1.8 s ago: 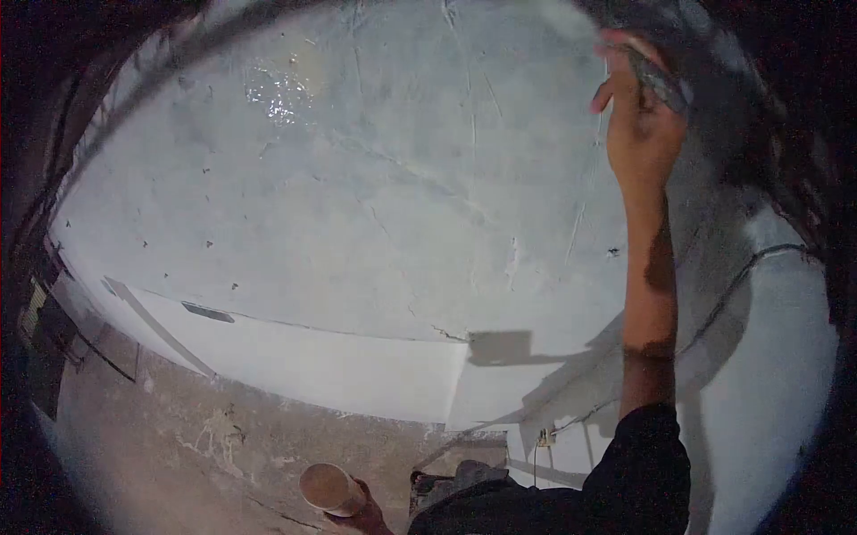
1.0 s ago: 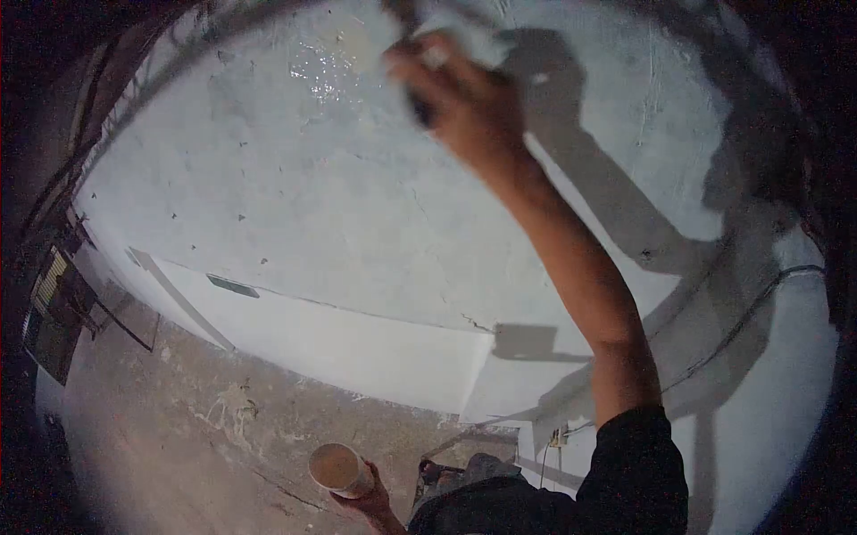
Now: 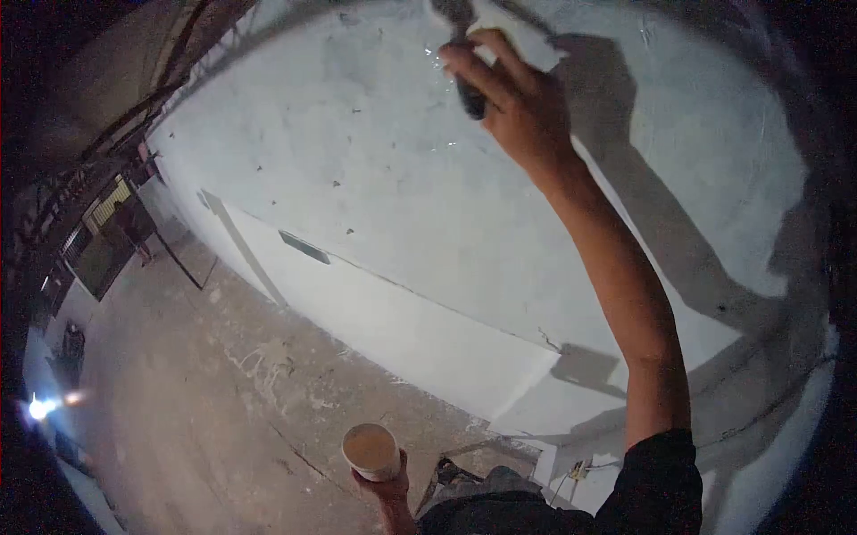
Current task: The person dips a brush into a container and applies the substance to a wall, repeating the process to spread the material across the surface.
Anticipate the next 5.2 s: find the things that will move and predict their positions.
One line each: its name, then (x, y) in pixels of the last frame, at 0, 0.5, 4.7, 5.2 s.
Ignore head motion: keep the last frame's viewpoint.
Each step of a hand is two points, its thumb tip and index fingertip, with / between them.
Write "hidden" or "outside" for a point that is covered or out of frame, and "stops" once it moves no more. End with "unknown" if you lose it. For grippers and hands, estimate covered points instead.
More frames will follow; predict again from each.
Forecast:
small yellow and white paint tub: (372, 453) (375, 451) hidden (398, 444)
left hand: (355, 469)/(358, 450) (371, 461)/(359, 448) unknown
right hand: (472, 94)/(442, 66) (351, 10)/outside unknown

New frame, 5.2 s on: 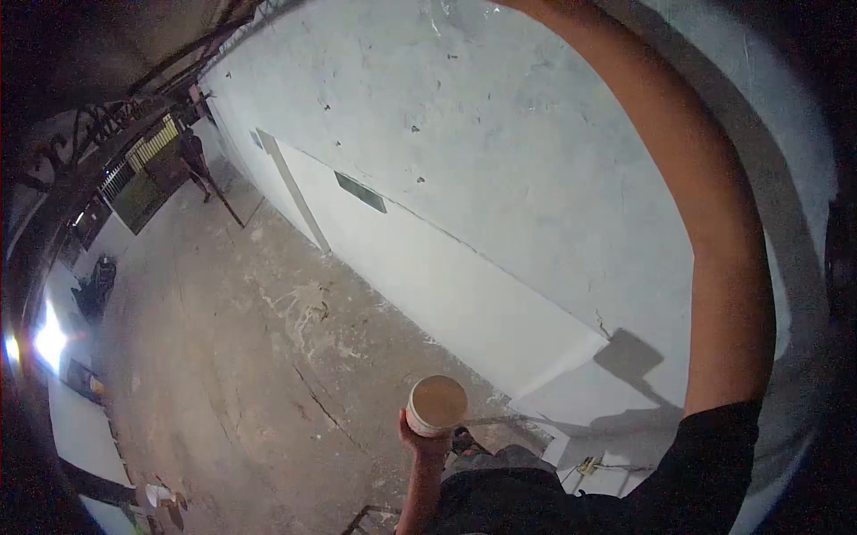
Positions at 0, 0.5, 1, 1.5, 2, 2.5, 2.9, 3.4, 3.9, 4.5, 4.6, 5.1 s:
paintbrush with dark handle: hidden hidden hidden hidden (461, 31) (456, 45) (468, 84) (480, 99) (501, 16) outside outside (514, 1)
left hand: (400, 412)/(423, 392) (408, 415)/(436, 395) (408, 417)/(434, 398) (428, 422)/(418, 402) (412, 417)/(431, 398) (415, 417)/(427, 397) (408, 417)/(427, 397) (405, 419)/(423, 401) (407, 419)/(431, 398) (414, 424)/(427, 399) (403, 419)/(426, 398) (405, 418)/(426, 398)
right hand: outside outside outside (472, 13)/(478, 6) (464, 24)/(483, 24) (458, 52)/(467, 49) (462, 81)/(468, 70) (479, 99)/(477, 89) (507, 16)/(505, 4) (523, 7)/outside outside outside

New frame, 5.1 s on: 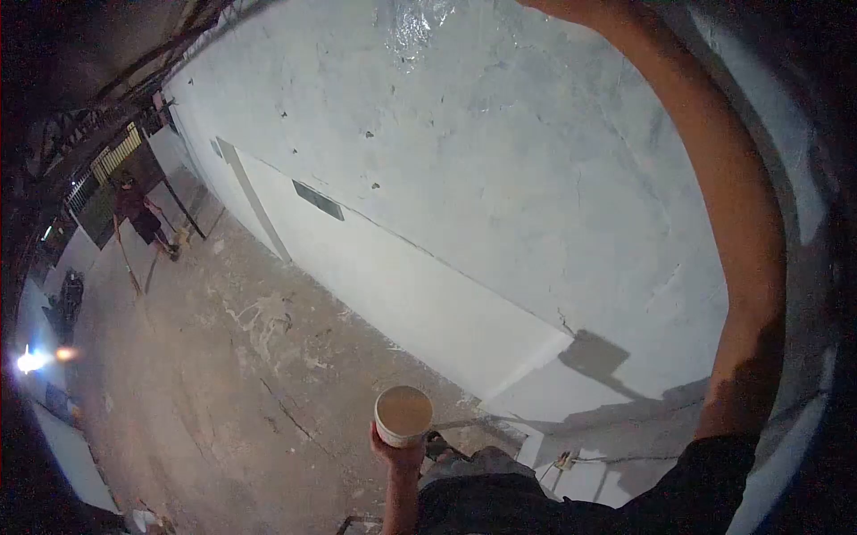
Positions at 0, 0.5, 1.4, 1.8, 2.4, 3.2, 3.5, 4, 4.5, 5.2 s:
small yellow and white paint tub: (403, 416) (402, 416) (401, 413) (400, 413) (403, 415) (409, 413) (410, 413) (418, 414) (414, 418) (426, 421)
paintbrush with dark handle: (466, 0) (455, 6) (396, 129) (393, 114) (403, 135) (405, 90) (403, 162) (443, 161) (464, 361) (452, 395)
right hand: outside outside (399, 137)/(388, 126) (406, 124)/(389, 113) (423, 142)/(400, 137) (401, 94)/(402, 83) (411, 175)/(399, 164) (474, 184)/(444, 174) (486, 342)/(482, 342) (450, 388)/(452, 391)

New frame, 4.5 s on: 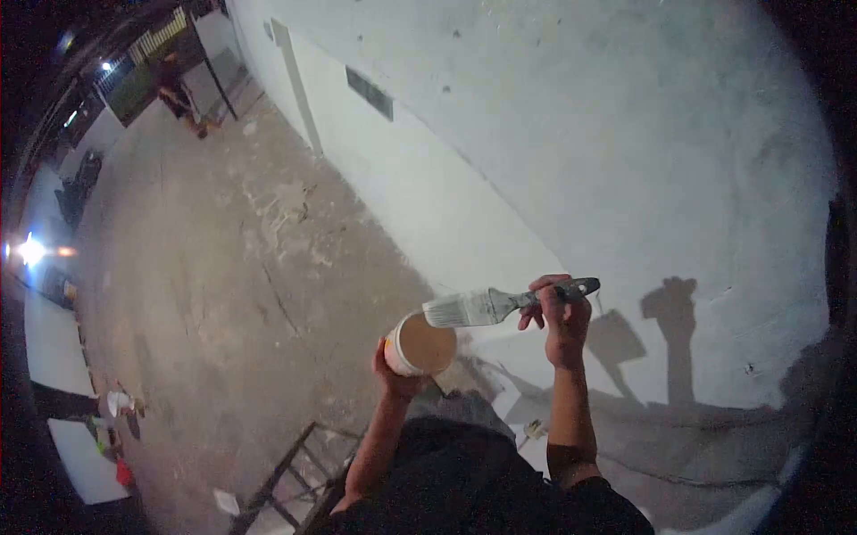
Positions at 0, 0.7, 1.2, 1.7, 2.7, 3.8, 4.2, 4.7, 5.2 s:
small yellow and white paint tub: (419, 345) (433, 353) (435, 355) (418, 350) (401, 341) (422, 345) (423, 342) (419, 349) (411, 351)
paintbrush with dark handle: (506, 302) (475, 334) (488, 342) (476, 359) (500, 378) (460, 348) (461, 354) (458, 354) (461, 346)
left hand: (376, 341)/(412, 326) (385, 344)/(407, 323) (393, 352)/(403, 327) (370, 345)/(398, 323) (374, 349)/(391, 324) (378, 339)/(407, 324) stops
right hand: (537, 288)/(531, 287) (475, 326)/(476, 329) (488, 336)/(484, 339) (479, 360)/(480, 353) (544, 454)/(558, 411) (461, 358)/(461, 344) (459, 365)/(462, 355) (463, 354)/(464, 352) (480, 333)/(475, 336)

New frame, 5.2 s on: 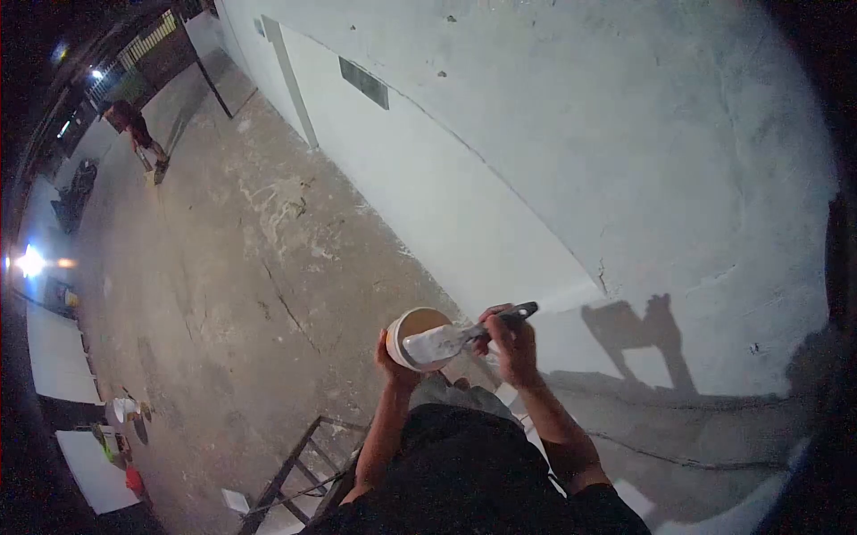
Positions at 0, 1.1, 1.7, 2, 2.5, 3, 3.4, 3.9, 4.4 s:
small yellow and white paint tub: (418, 340) (420, 332) (432, 337) (425, 333) (421, 334) (422, 336) (421, 336) (407, 336) (395, 332)
paintbrush with dark handle: (469, 333) (575, 118) (572, 3) (549, 11) (568, 11) (544, 35) (559, 35) (590, 8) (618, 21)
left hand: (382, 333)/(415, 317) (380, 334)/(410, 318) (390, 337)/(420, 319) (387, 333)/(414, 315) (386, 338)/(409, 322) (405, 380)/(401, 340) (389, 338)/(408, 321) (372, 339)/(396, 318) (369, 340)/(380, 319)
right hand: (487, 319)/(482, 321) (577, 123)/(576, 116) outside outside outside (544, 3)/(568, 21) (555, 6)/(584, 24) outside/(627, 4) outside/(673, 14)

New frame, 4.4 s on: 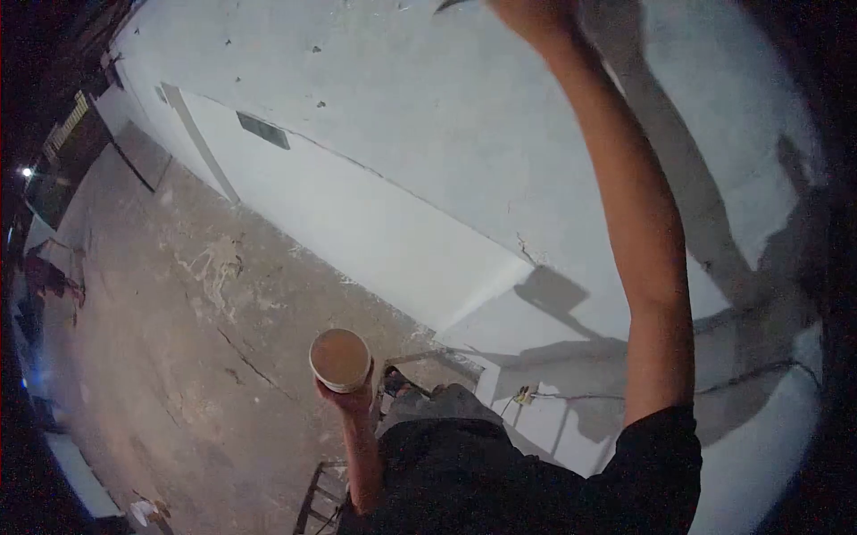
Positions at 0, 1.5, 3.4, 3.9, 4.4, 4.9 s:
small yellow and white paint tub: (341, 361) (354, 360) (362, 356) (363, 358) (361, 356) (355, 357)
paintbrush with dark handle: (449, 3) hidden hidden hidden outside (431, 186)
left hand: (319, 375)/(324, 353) (325, 372)/(342, 349) (327, 369)/(349, 347) (328, 371)/(350, 346) (322, 368)/(345, 345) (320, 370)/(340, 348)
right hand: outside outside outside outside outside (442, 185)/(436, 176)

